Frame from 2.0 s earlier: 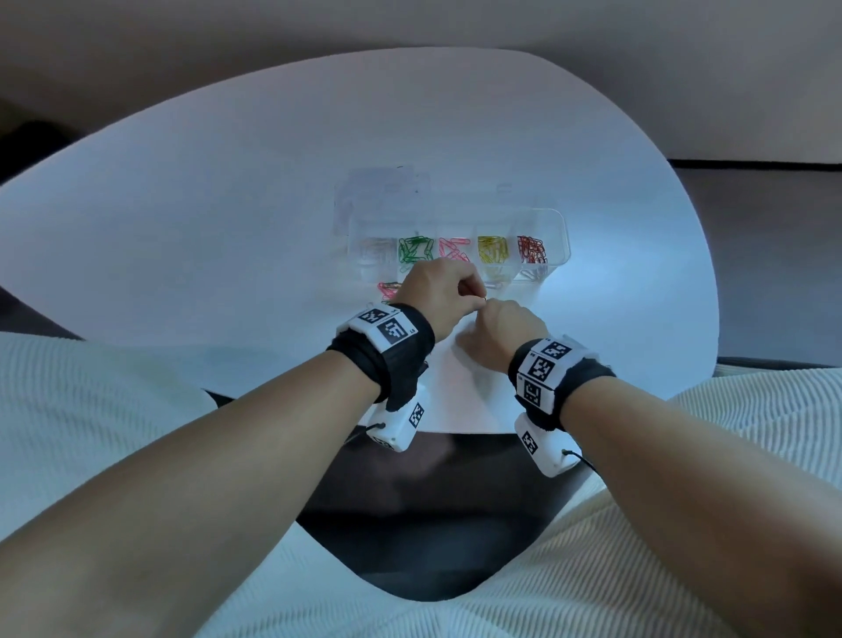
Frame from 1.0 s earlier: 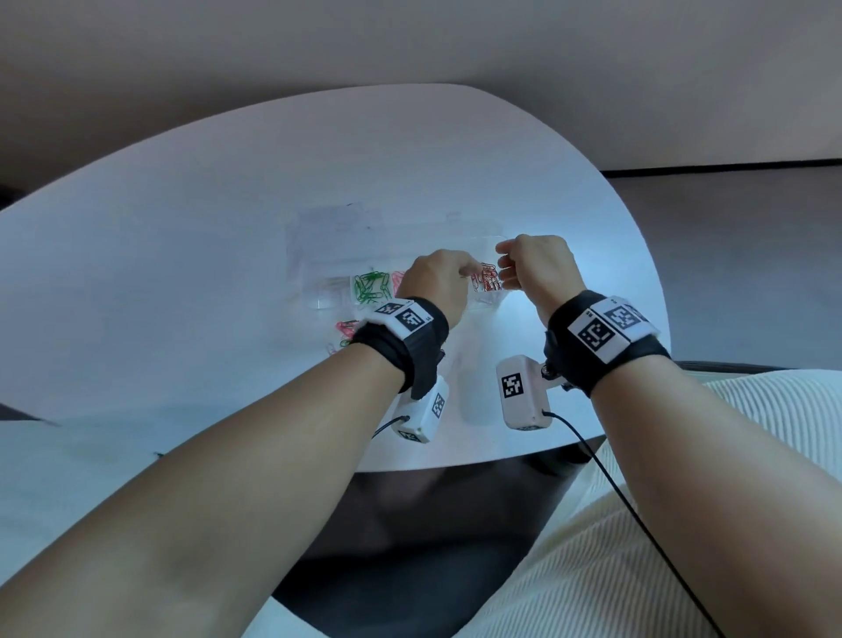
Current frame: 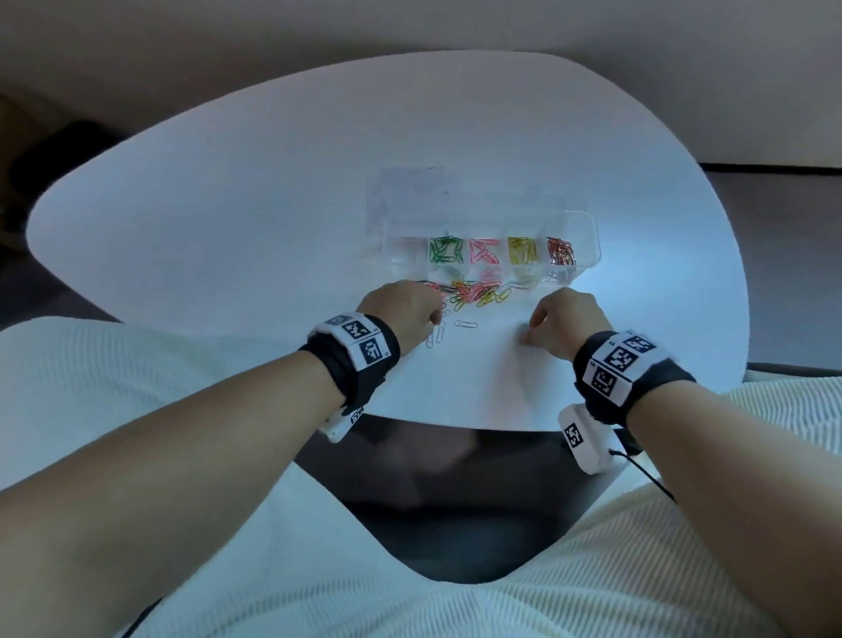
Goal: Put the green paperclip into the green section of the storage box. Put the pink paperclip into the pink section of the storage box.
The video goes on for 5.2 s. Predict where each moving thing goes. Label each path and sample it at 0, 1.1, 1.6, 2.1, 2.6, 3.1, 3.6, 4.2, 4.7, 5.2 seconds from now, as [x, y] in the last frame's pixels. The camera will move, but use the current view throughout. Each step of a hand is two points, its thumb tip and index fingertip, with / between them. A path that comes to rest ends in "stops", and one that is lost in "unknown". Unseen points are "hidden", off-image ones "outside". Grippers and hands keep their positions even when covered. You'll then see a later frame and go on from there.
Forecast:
bunch of silver paperclips: [435, 335] hidden hidden hidden hidden hidden [413, 277] [367, 251] hidden hidden
left hand: [426, 319]/[436, 321] [434, 337]/[434, 344] [432, 342]/[444, 324] [441, 326]/[436, 333] [436, 321]/[440, 322] [430, 334]/[428, 336] [423, 268]/[420, 271] [373, 223]/[371, 226] [394, 202]/[402, 211] [412, 273]/[419, 274]
right hand: [521, 334]/[534, 331] [508, 338]/[508, 330] [505, 329]/[496, 335] [469, 315]/[466, 318] [464, 329]/[474, 325] [461, 356]/[486, 351] [453, 288]/[479, 284] [421, 210]/[426, 217] [450, 189]/[450, 216] [471, 279]/[456, 284]

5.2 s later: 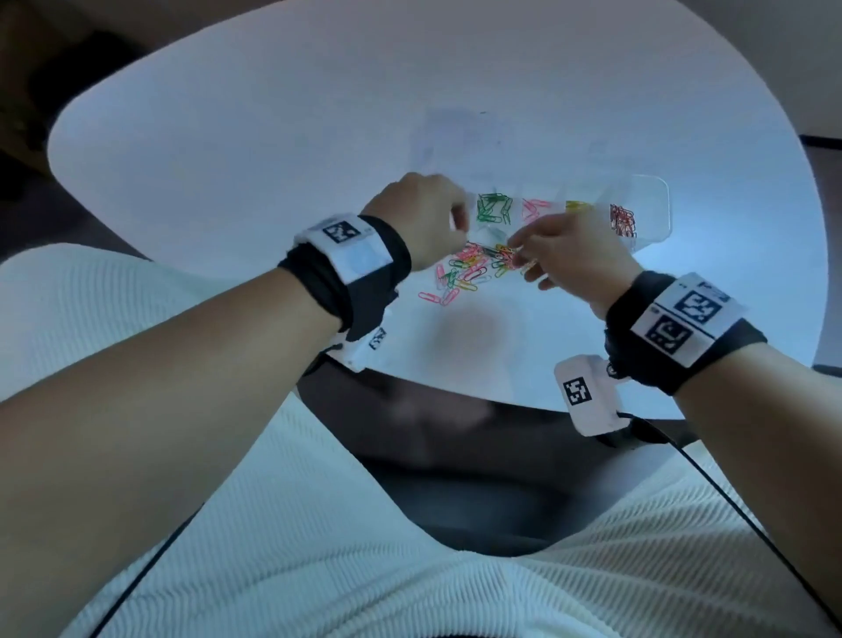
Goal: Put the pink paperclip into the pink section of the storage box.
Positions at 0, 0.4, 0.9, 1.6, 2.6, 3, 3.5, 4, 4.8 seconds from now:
pink paperclip: [430, 297] [441, 302] [486, 324] hidden hidden hidden hidden hidden hidden
left hand: [460, 231]/[468, 233] [432, 284]/[441, 285] [430, 290]/[441, 258] [399, 251]/[418, 260] [449, 273]/[448, 271] [435, 266]/[449, 261] [440, 264]/[440, 267] [441, 272]/[445, 272] [441, 274]/[441, 270]
right hand: [523, 245]/[506, 248] [479, 310]/[441, 293] [489, 317]/[485, 320] [483, 330]/[503, 330] [472, 270]/[469, 263] [496, 271]/[491, 273] [518, 259]/[516, 268] [526, 278]/[529, 283] [536, 264]/[551, 259]

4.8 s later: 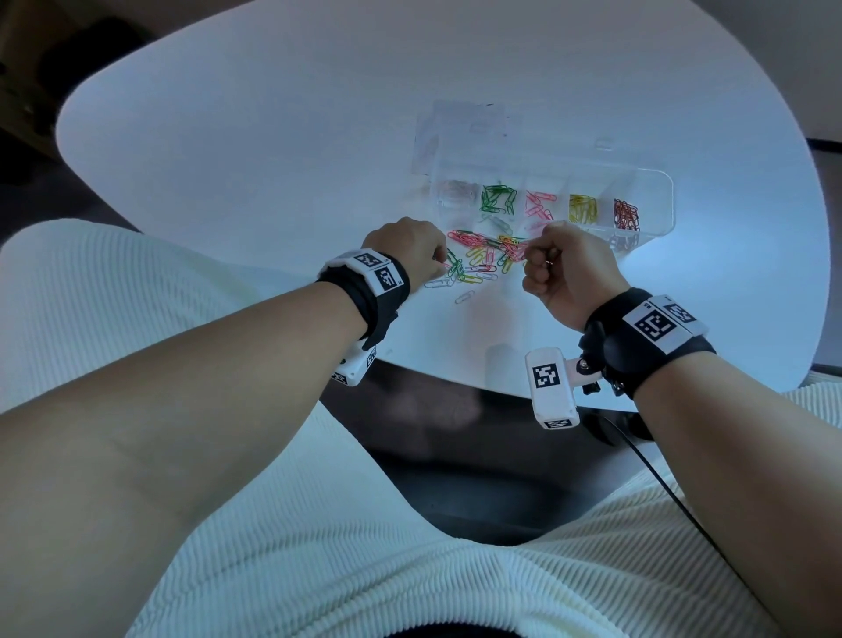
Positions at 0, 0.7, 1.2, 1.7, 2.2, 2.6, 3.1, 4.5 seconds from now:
left hand: [444, 262]/[444, 260] [444, 225]/[453, 227] [525, 172]/[541, 186] [549, 174]/[561, 177] [463, 277]/[465, 277] [467, 271]/[475, 274] [464, 281]/[474, 275] [496, 287]/[497, 284]
right hand: [539, 253]/[554, 249] [570, 207]/[569, 207] [575, 176]/[567, 187] [629, 223]/[596, 234] [569, 271]/[549, 267] [556, 274]/[553, 265] [558, 277]/[565, 293] [532, 282]/[541, 277]

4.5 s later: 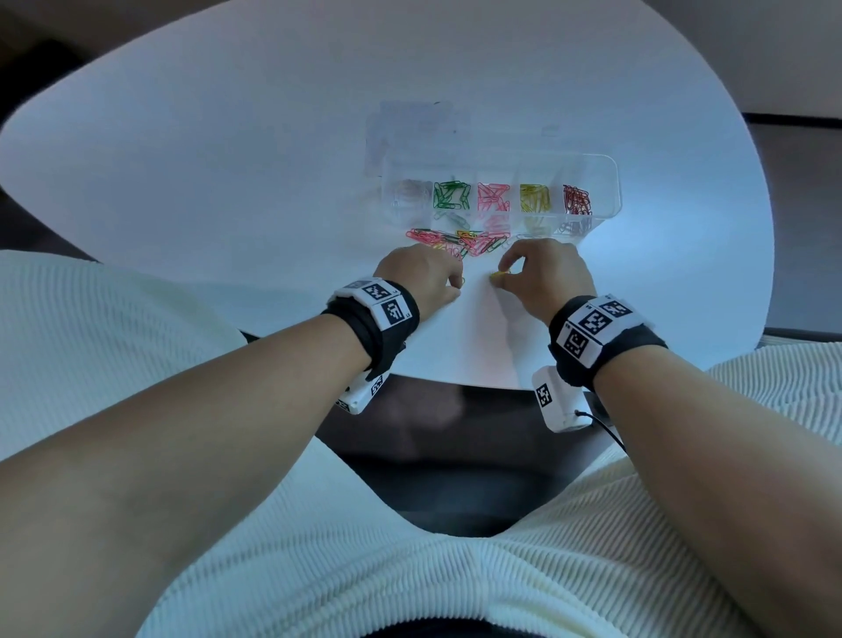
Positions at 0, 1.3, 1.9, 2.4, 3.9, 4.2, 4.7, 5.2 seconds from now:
left hand: [457, 281]/[458, 279] [474, 285]/[461, 281] [514, 170]/[520, 175] [564, 153]/[555, 166] [429, 253]/[438, 246] [428, 257]/[437, 244] [387, 246]/[393, 248] [425, 255]/[434, 249]
right hand: [492, 273]/[501, 268] [535, 210]/[557, 212] [583, 134]/[568, 153] [625, 122]/[608, 131] [493, 296]/[499, 288] [493, 297]/[496, 292] [520, 264]/[521, 255] [482, 253]/[468, 234]

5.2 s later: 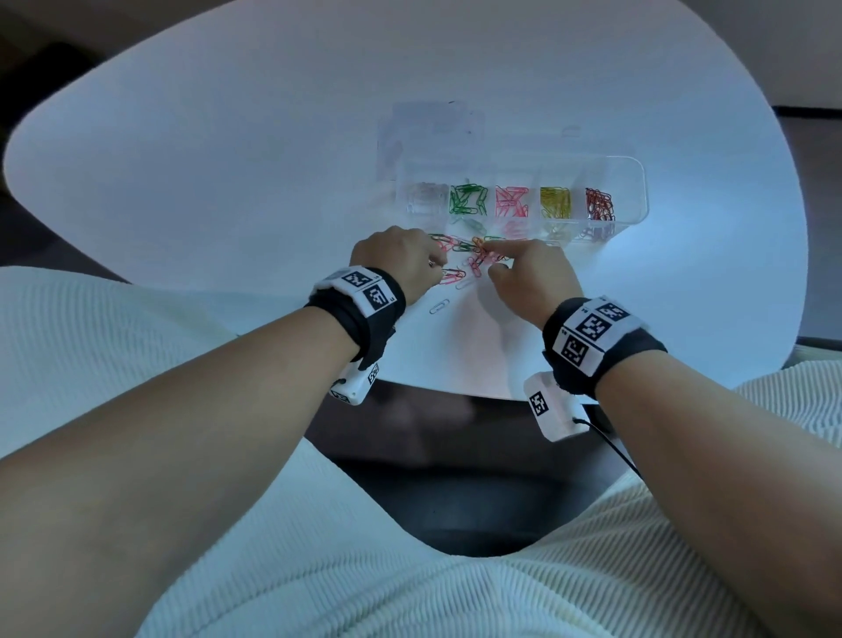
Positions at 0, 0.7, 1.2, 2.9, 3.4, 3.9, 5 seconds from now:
left hand: [438, 262]/[447, 256] [442, 262]/[444, 264] [441, 267]/[442, 258] [519, 188]/[524, 190] unknown
right hand: [498, 260]/[483, 240] [488, 266]/[488, 264] [501, 266]/[499, 269] [560, 150]/[570, 172] [589, 132]/[576, 168] [649, 100]/[627, 109] [487, 272]/[477, 259]

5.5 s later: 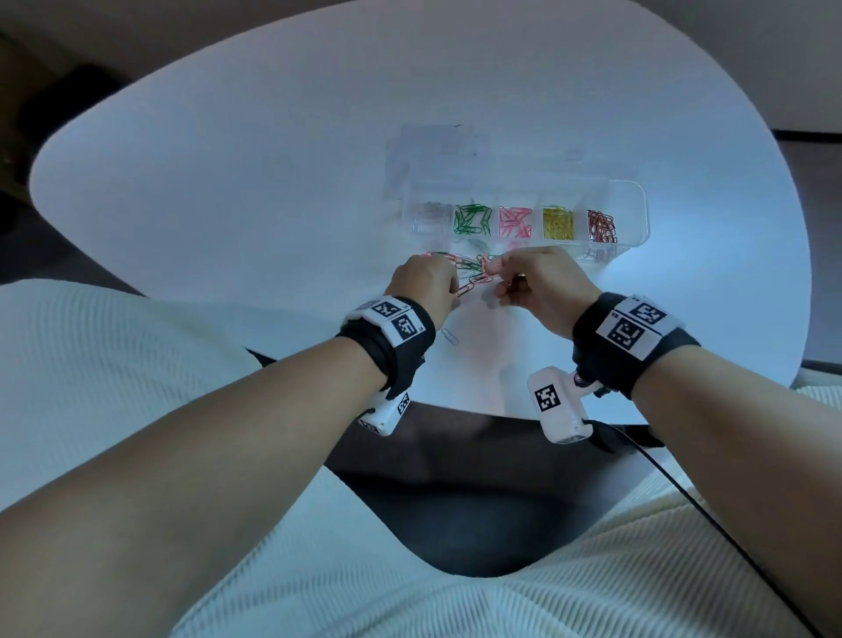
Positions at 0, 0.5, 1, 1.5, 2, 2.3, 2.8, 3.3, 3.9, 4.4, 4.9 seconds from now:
pink paperclip: hidden hidden [485, 293] [503, 298] hidden hidden hidden hidden hidden hidden hidden
left hand: [456, 297]/[455, 295] [455, 267]/[454, 265] [423, 252]/[441, 270] [448, 270]/[451, 266] [460, 259]/[447, 274] [472, 255]/[470, 282] [458, 271]/[462, 298] [454, 275]/[472, 300] [463, 261]/[471, 264] [503, 173]/[515, 193] [522, 168]/[525, 181]
right hand: [505, 275]/[495, 275] [482, 272]/[490, 283] [481, 293]/[489, 288] [496, 297]/[506, 300] [538, 265]/[561, 274] [546, 272]/[564, 266] [506, 274]/[504, 274] [507, 277]/[507, 279] [560, 198]/[581, 203] [583, 140]/[541, 199] [590, 139]/[564, 174]

